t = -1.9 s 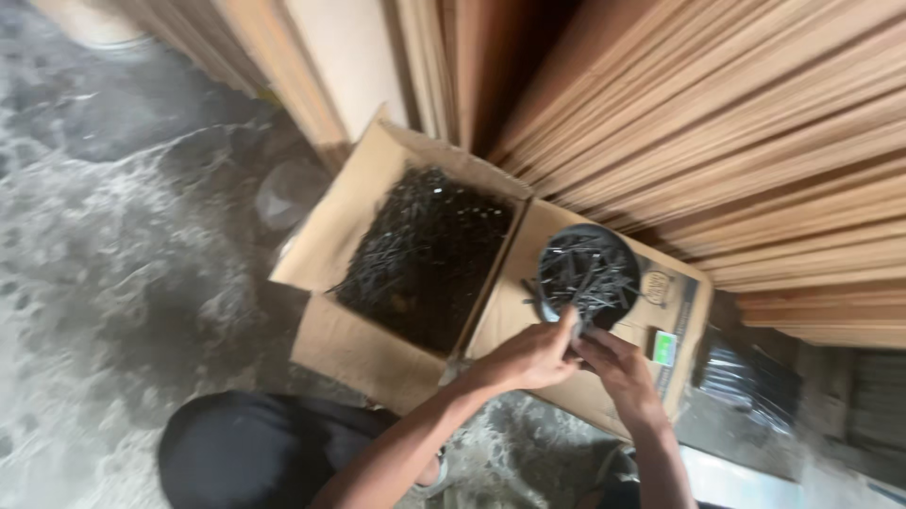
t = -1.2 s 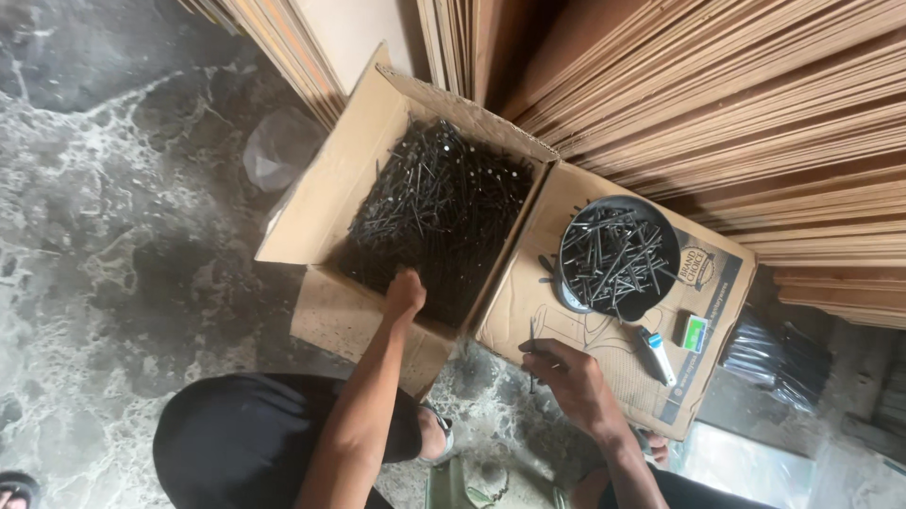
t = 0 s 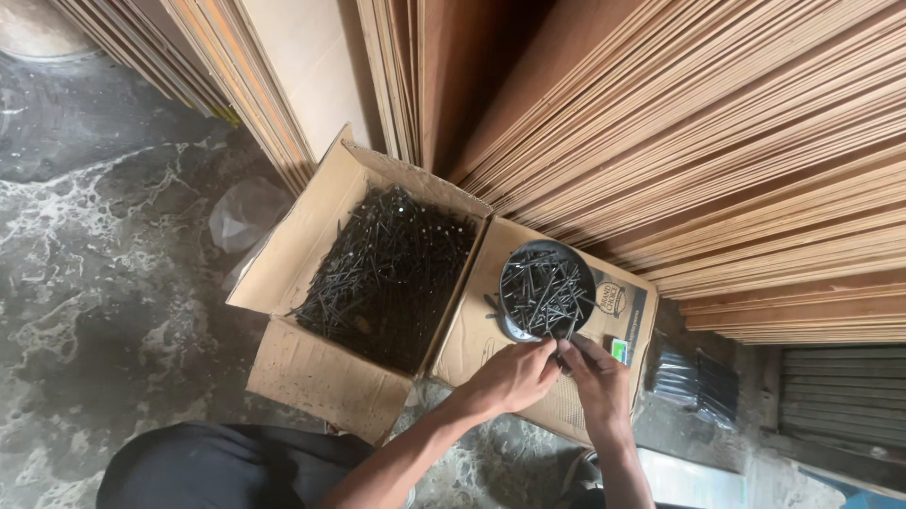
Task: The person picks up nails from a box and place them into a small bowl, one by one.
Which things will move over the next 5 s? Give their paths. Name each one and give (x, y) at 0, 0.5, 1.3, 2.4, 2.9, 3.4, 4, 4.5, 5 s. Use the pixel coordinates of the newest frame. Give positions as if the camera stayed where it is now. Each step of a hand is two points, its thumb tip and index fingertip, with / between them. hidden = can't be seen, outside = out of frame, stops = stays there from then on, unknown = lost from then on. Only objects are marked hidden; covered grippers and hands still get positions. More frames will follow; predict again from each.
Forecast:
small bunch of dark nails: hidden hidden hidden hidden hidden hidden (528, 329) (560, 339) hidden
left hand: (555, 364)/(555, 359) (503, 305)/(494, 334) (375, 338)/(366, 331) (386, 330)/(383, 338) (388, 334)/(372, 326) (387, 338)/(382, 341) (540, 336)/(537, 330) (418, 295)/(424, 306) (382, 329)/(380, 334)
right hand: (561, 351)/(557, 338) (567, 344)/(560, 340) (541, 341)/(548, 316) (516, 362)/(527, 337) (525, 374)/(527, 359) (511, 365)/(516, 349) (522, 359)/(524, 347) (555, 336)/(562, 336) (518, 357)/(517, 340)

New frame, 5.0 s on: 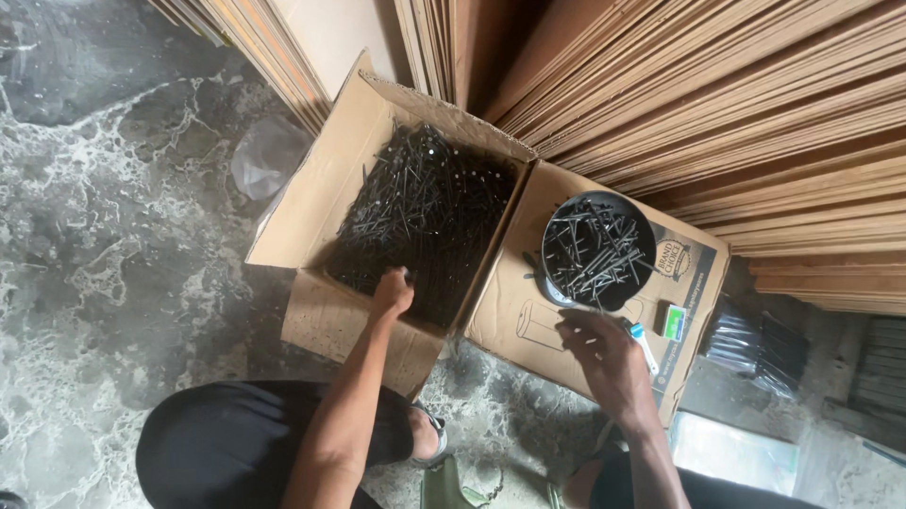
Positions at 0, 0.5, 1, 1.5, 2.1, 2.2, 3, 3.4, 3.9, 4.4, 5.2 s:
small bunch of dark nails: hidden hidden hidden (481, 244) (605, 336) (614, 326) hidden hidden hidden hidden hidden
left hand: (413, 282)/(411, 287) (417, 227)/(420, 247) (424, 257)/(426, 258) (493, 269)/(502, 282) (590, 354)/(576, 359) (537, 314)/(522, 326) (434, 295)/(432, 290) (442, 269)/(429, 259) (438, 261)/(438, 254) (437, 282)/(436, 284) (601, 350)/(613, 347)
right hand: (563, 335)/(562, 314) (531, 359)/(525, 340) (537, 350)/(533, 331) (547, 353)/(541, 332) (613, 329)/(601, 324) (607, 312)/(603, 316) (585, 330)/(585, 303) (536, 362)/(530, 341) (537, 354)/(531, 342) (538, 359)/(534, 342) (607, 343)/(600, 320)

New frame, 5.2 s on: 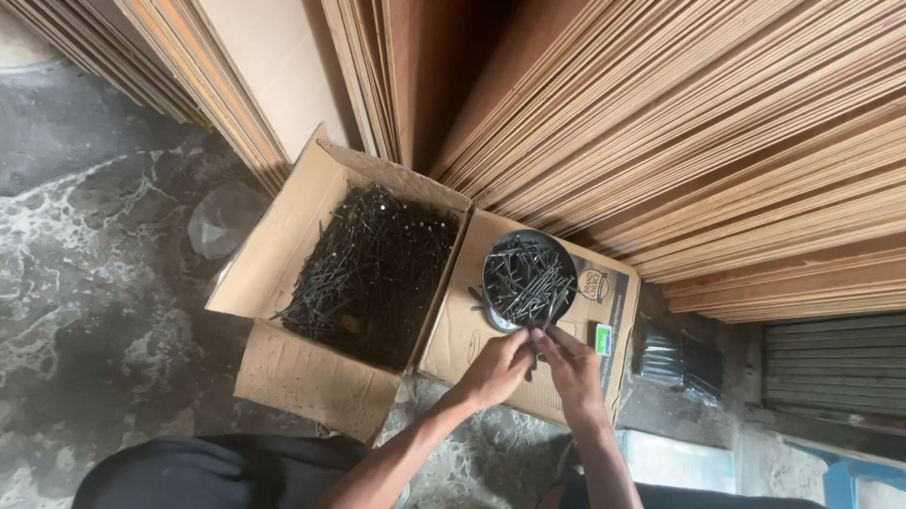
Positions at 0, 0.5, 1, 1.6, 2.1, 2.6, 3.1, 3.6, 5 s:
small bunch of dark nails: (535, 342) (541, 327) (544, 301) hidden hidden hidden hidden hidden hidden
left hand: (532, 349)/(542, 347) (444, 282)/(453, 292) (385, 307)/(394, 316) (372, 323)/(369, 325) (385, 306)/(383, 306) (374, 302)/(378, 295) (397, 302)/(396, 309) (423, 302)/(427, 303) (370, 315)/(371, 314)
right hand: (534, 339)/(529, 323) (531, 317)/(531, 324) (537, 306)/(553, 289) (487, 369)/(481, 348) (484, 358)/(480, 343) (488, 362)/(483, 348) (489, 364)/(485, 348) (481, 363)/(478, 343) (518, 343)/(516, 325)

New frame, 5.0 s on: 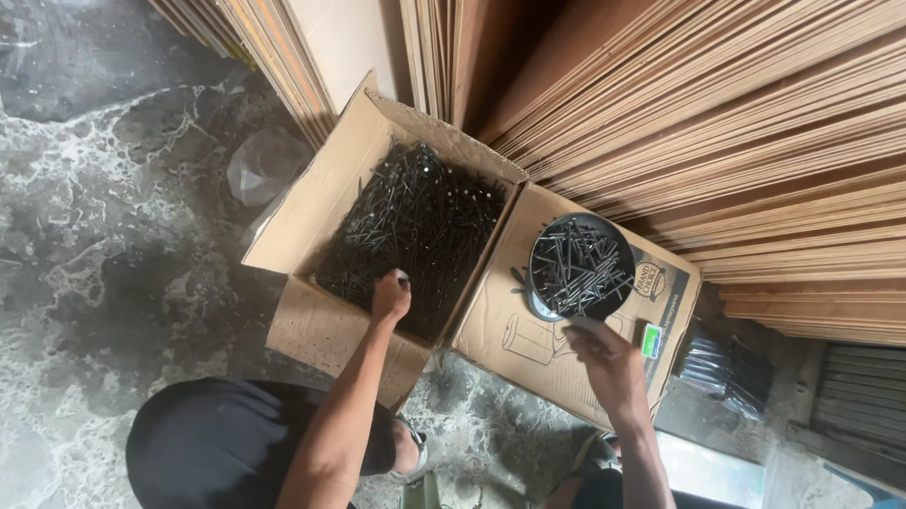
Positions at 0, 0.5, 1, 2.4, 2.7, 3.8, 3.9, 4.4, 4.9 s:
left hand: (406, 282)/(407, 281) (416, 292)/(412, 286) (410, 295)/(413, 299) (451, 281)/(444, 268) (450, 283)/(444, 273) (388, 272)/(373, 269) (399, 277)/(385, 272) (425, 283)/(414, 274) (398, 292)/(388, 286)
right hand: (570, 341)/(569, 321) (501, 390)/(497, 374) (512, 382)/(508, 362) (554, 294)/(560, 281) (564, 292)/(564, 283) (530, 313)/(537, 301) (564, 310)/(572, 300) (574, 301)/(578, 299) (486, 347)/(496, 335)

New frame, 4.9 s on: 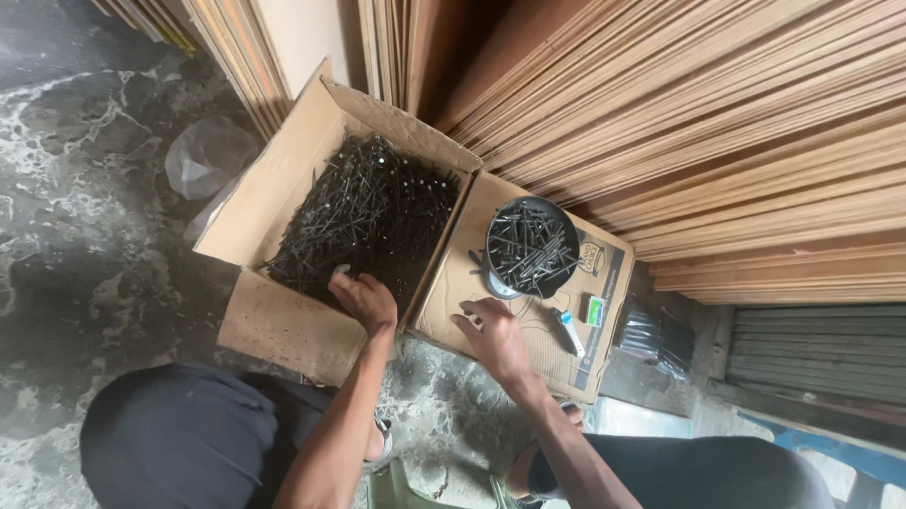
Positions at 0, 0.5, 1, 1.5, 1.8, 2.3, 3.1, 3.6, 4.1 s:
left hand: (360, 278)/(349, 273) (414, 264)/(404, 251) (499, 290)/(500, 264) (517, 303)/(509, 293) (514, 292)/(509, 278) (521, 288)/(513, 298) (504, 280)/(500, 280) (496, 269)/(493, 271) (495, 256)/(487, 252)
right hand: (450, 322)/(459, 311) (550, 296)/(557, 293) (584, 319)/(588, 301) (575, 334)/(571, 318) (561, 330)/(558, 314) (549, 331)/(544, 315) (535, 288)/(538, 284) (552, 282)/(554, 276) (556, 308)/(557, 298)

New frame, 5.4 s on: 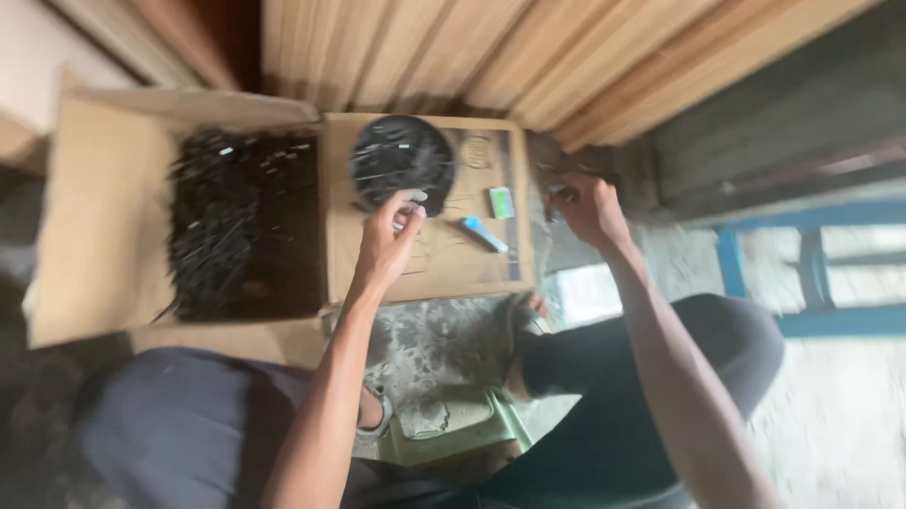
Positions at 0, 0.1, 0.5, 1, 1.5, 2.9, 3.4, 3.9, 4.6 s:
clear plastic bag: hidden hidden hidden (617, 287) (616, 290) (514, 270) (485, 301) (444, 294) (415, 285)
left hand: (424, 212)/(427, 200) (484, 227)/(489, 217) (553, 331)/(559, 328) (566, 313)/(564, 313) (560, 304)/(555, 311) (472, 311)/(470, 311) (417, 316)/(395, 284) (433, 287)/(426, 277) (411, 295)/(412, 292)
right hand: (550, 200)/(553, 189) (580, 212)/(587, 202) (557, 319)/(575, 303) (589, 306)/(582, 309) (597, 300)/(589, 302) (539, 237)/(539, 236) (512, 257)/(503, 257) (432, 296)/(437, 288) (432, 300)/(430, 298)

